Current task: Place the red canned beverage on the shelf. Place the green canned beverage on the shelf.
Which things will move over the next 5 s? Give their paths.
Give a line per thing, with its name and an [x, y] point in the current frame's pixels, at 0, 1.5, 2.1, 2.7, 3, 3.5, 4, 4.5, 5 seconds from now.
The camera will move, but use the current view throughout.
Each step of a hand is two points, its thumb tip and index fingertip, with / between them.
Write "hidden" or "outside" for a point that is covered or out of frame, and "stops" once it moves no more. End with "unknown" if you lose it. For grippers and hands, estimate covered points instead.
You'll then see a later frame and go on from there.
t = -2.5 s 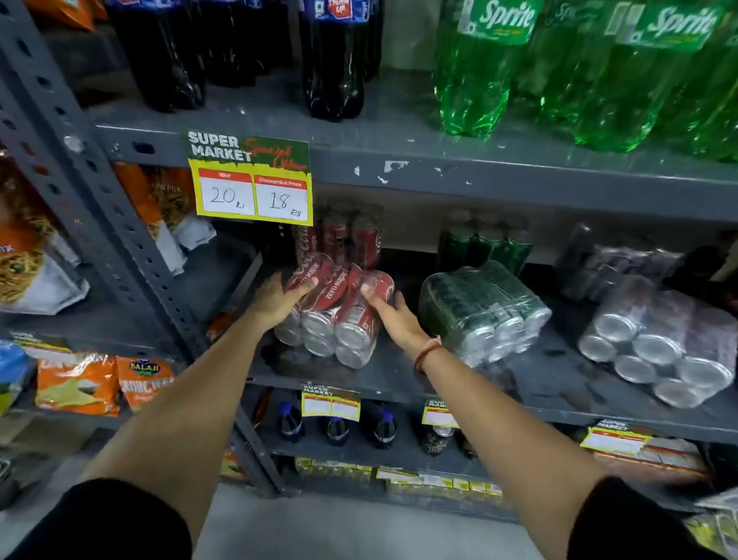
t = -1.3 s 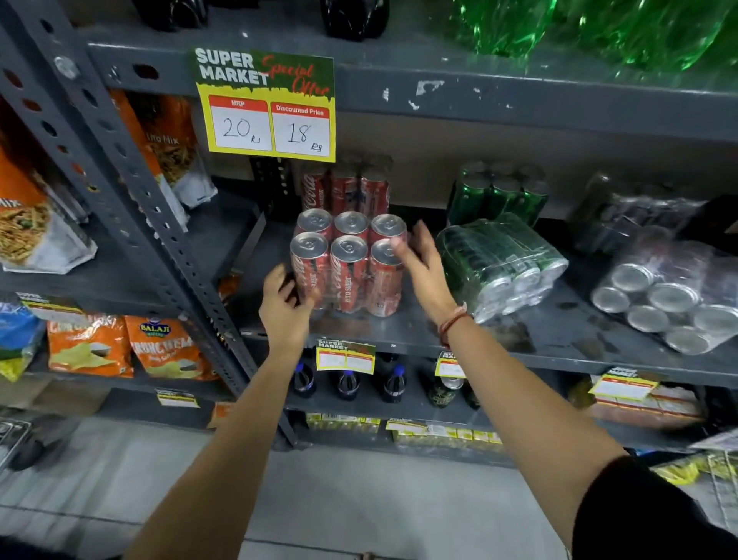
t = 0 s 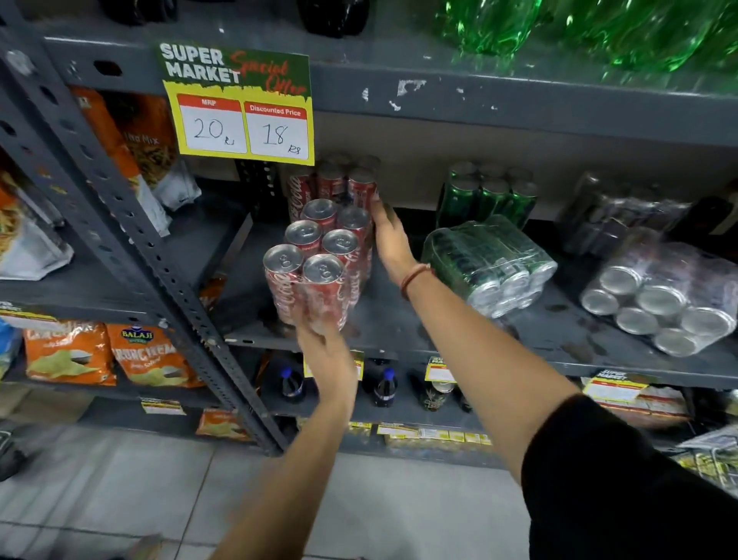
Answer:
red Coca-Cola can six-pack: [321, 263] [305, 259] stops
green can six-pack: [489, 266] [495, 269] [519, 266] [516, 286] [514, 272] [526, 272] [531, 273] [518, 270] [504, 267]
left hand: [322, 306]/[297, 300] [475, 250]/[435, 262] [496, 275]/[475, 253] [481, 326]/[451, 285] [474, 307]/[447, 276] [532, 287]/[493, 275] [455, 247]/[469, 262] [513, 302]/[467, 302] [442, 259]/[447, 266]
right hand: [365, 194]/[364, 205] [519, 245]/[546, 242] [549, 278]/[556, 277] [538, 329]/[562, 299] [556, 296]/[569, 276] [582, 220]/[539, 237] [550, 302]/[542, 284] [558, 236]/[544, 239] [549, 275]/[550, 266]

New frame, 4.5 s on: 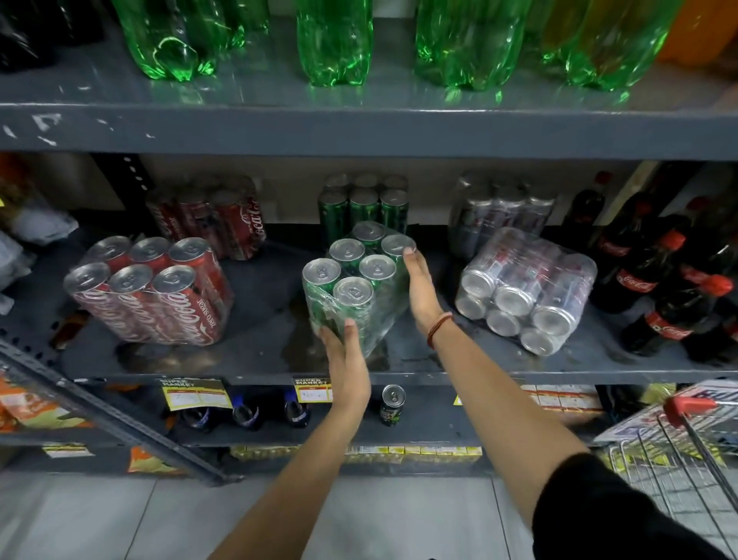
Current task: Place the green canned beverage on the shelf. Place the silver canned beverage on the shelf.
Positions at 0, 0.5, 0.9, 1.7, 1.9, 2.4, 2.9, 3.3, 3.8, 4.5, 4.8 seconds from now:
silver Diet Coke can six-pack: [526, 290] [526, 290] [526, 290] [527, 287] [524, 286] [511, 287] [521, 285] [516, 283] [501, 283] [522, 276] [520, 276]
left hand: [348, 318]/[324, 320] [285, 279]/[307, 283] [332, 247]/[310, 234] [505, 264]/[488, 271] [485, 298]/[468, 272] [464, 316]/[438, 282] [523, 325]/[493, 301] [457, 263]/[484, 276] [531, 354]/[458, 300] [491, 326]/[461, 282] [490, 324]/[461, 289]
right hand: [401, 246]/[405, 247] [389, 286]/[404, 276] [528, 259]/[523, 256] [557, 289]/[547, 303] [539, 312]/[565, 289] [540, 318]/[575, 281] [588, 266]/[551, 269] [524, 335]/[528, 314] [526, 321]/[539, 274] [534, 333]/[570, 302] [537, 335]/[558, 294]

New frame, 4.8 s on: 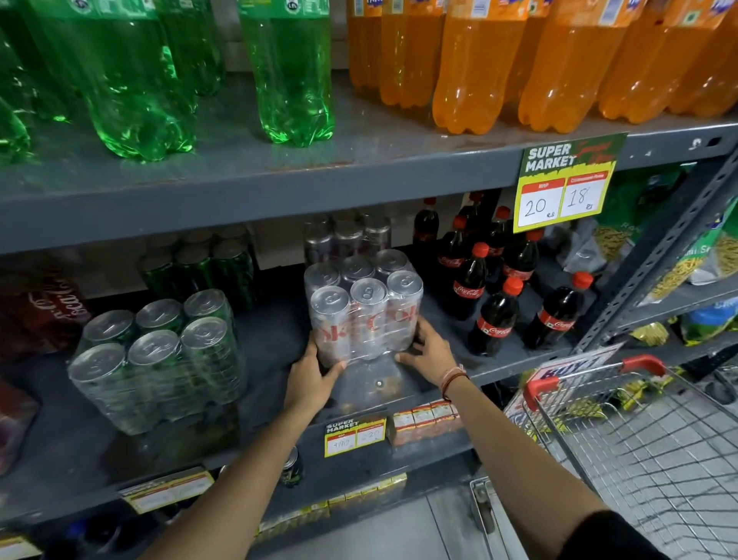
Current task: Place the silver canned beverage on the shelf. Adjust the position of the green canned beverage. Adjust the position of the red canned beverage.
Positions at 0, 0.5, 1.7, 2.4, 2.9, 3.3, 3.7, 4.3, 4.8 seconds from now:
red Coca-Cola can six-pack: [15, 425] [15, 425] [15, 425] [15, 425] [15, 425] [15, 425] [15, 425] [15, 425] outside
green can six-pack: [158, 360] [158, 360] [158, 360] [160, 362] [182, 380] [183, 392] stops
silver Diet Coke can six-pack: [363, 308] [383, 328] [409, 331] stops
left hand: [346, 362]/[316, 330] [366, 398]/[329, 350] [289, 407]/[280, 385] [156, 426]/[101, 387] [160, 455]/[121, 402] [156, 470]/[118, 415] [150, 473]/[117, 416] outside outside
right hand: [395, 360]/[409, 315] [417, 381]/[426, 341] [390, 412]/[399, 403] [202, 406]/[247, 354] [230, 433]/[263, 382] [221, 447]/[269, 395] [226, 456]/[269, 419] [4, 475]/[40, 440] outside/[9, 410]

